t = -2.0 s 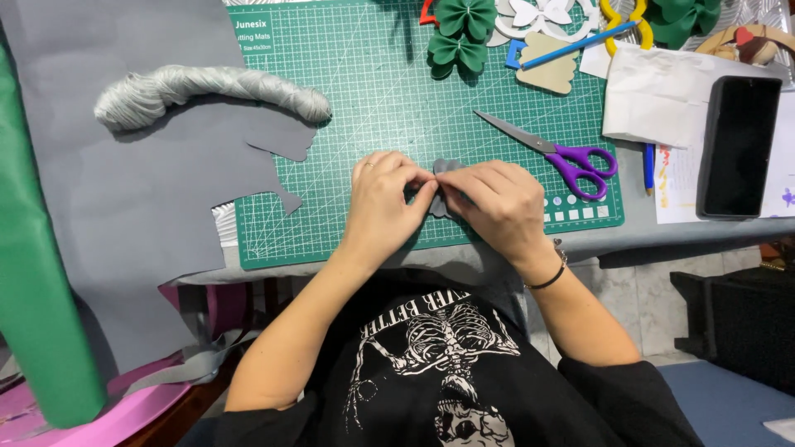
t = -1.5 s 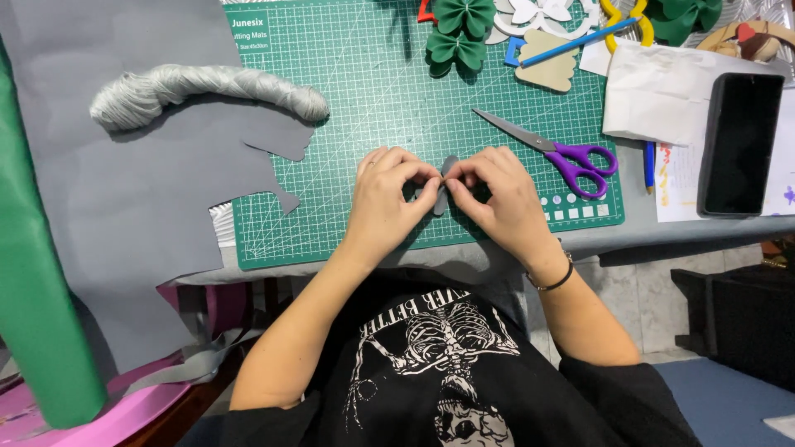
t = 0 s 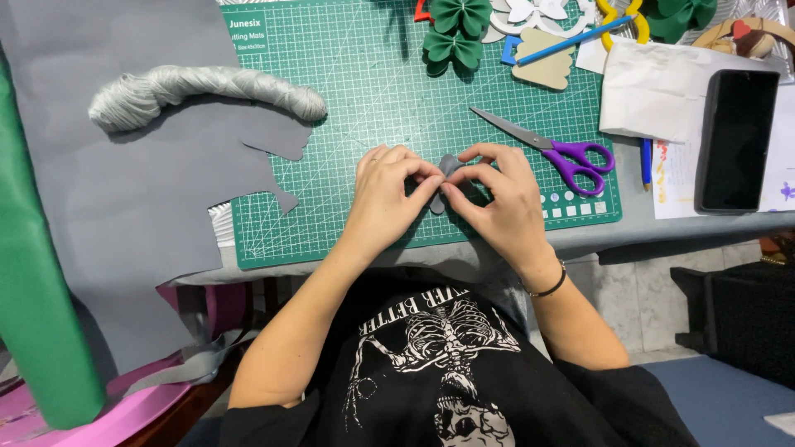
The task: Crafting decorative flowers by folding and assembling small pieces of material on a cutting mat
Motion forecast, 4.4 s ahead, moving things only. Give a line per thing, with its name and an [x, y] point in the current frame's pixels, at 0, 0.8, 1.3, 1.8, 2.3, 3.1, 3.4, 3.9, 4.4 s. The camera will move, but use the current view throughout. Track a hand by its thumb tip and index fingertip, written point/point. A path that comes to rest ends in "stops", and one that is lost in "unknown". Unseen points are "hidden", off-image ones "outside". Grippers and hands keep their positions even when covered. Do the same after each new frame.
purple-handled scissors: [549, 147] [549, 147] [549, 147] [549, 147] [548, 147] [537, 206] [537, 209] [530, 208] [554, 160]
left hand: [441, 180]/[442, 177] [441, 182]/[442, 179] [427, 170]/[424, 175] [443, 173]/[444, 174] [438, 172]/[434, 176] [437, 170]/[436, 173] [437, 170]/[436, 173] [437, 170]/[435, 174] [427, 159]/[431, 163]
right hand: [447, 180]/[454, 181] [453, 178]/[459, 179] [454, 188]/[468, 195] [460, 171]/[464, 167] [583, 161]/[563, 149] [536, 253]/[569, 208] [533, 252]/[561, 208] [526, 247]/[556, 206] [580, 195]/[571, 151]

